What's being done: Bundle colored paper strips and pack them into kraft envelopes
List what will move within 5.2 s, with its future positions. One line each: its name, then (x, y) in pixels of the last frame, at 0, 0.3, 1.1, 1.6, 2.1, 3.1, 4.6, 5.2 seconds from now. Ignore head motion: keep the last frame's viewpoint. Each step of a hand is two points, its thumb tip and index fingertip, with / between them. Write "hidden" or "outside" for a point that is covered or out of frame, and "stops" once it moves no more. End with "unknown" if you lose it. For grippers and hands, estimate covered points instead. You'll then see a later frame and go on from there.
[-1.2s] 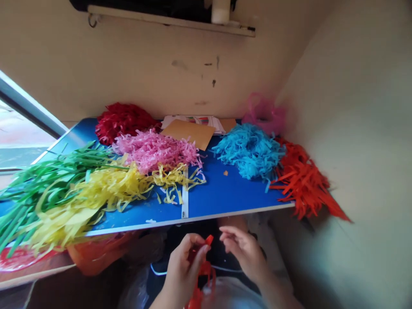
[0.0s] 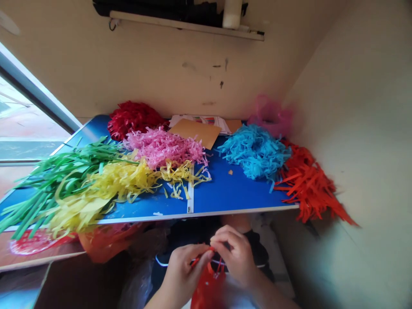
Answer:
bundle of orange paper strips: (206, 282) (196, 262) (206, 269) (211, 257) (208, 265) (197, 274) (237, 272) (232, 279)
thin white tie: hidden (210, 172) hidden hidden hidden hidden (238, 232) (234, 236)
left hand: (211, 253)/(213, 259) (203, 232)/(204, 244) (213, 237)/(213, 238) (215, 246)/(216, 249) (217, 250)/(217, 251) (199, 252)/(198, 249) (234, 240)/(227, 234) (231, 243)/(224, 239)
right hand: (213, 242)/(211, 247) (212, 178)/(208, 177) (219, 237)/(219, 234) (220, 244)/(220, 240) (223, 247)/(225, 246) (238, 262)/(239, 262) (247, 237)/(236, 240) (244, 239)/(237, 253)

